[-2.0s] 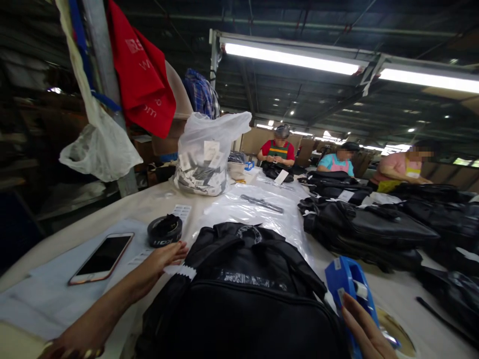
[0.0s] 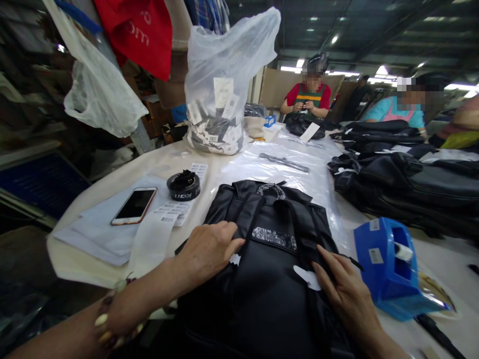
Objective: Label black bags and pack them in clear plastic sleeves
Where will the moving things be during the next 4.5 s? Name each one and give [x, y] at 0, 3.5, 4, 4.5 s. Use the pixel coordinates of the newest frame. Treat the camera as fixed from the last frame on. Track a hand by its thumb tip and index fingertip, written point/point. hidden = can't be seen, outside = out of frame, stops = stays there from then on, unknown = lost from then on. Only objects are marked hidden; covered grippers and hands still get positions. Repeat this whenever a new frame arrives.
black backpack: [262, 269] [258, 201] [256, 206] [255, 211]
right hand: [320, 266]/[318, 247] [281, 187]/[286, 191] unknown

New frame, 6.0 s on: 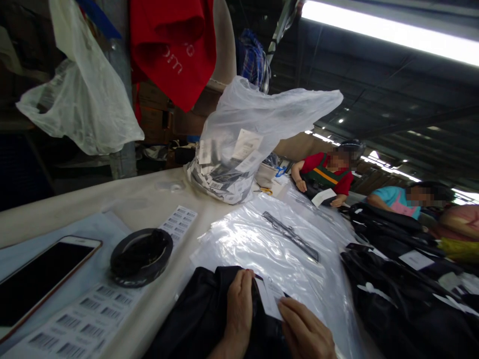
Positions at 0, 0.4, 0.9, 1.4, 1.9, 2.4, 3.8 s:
black backpack: [221, 321] [238, 330] [240, 350] [238, 323] [240, 332] [244, 340] [246, 311]
white paper hang tag: [269, 298] [260, 326] [252, 330] [239, 326] [239, 333] [251, 343] hidden
left hand: [250, 272]/[257, 284] [258, 288]/[264, 278] [262, 304]/[263, 281] [271, 289]/[275, 288] [276, 289]/[269, 290] [285, 292]/[275, 299] [283, 292]/[278, 304]
right hand: [287, 318]/[277, 306] [268, 349]/[256, 354] outside/[248, 351] outside outside outside [295, 272]/[292, 284]

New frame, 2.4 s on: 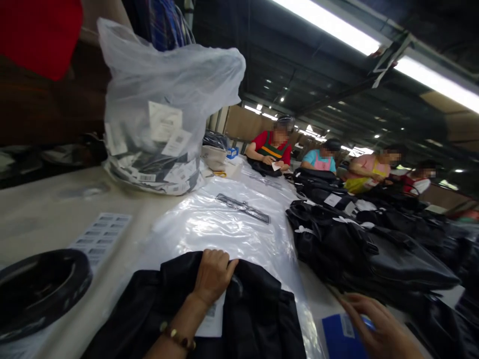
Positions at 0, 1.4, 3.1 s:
black backpack: [206, 314] [204, 289] [207, 314]
right hand: [344, 307]/[342, 305] [243, 238]/[244, 249] [269, 287]/[259, 269]

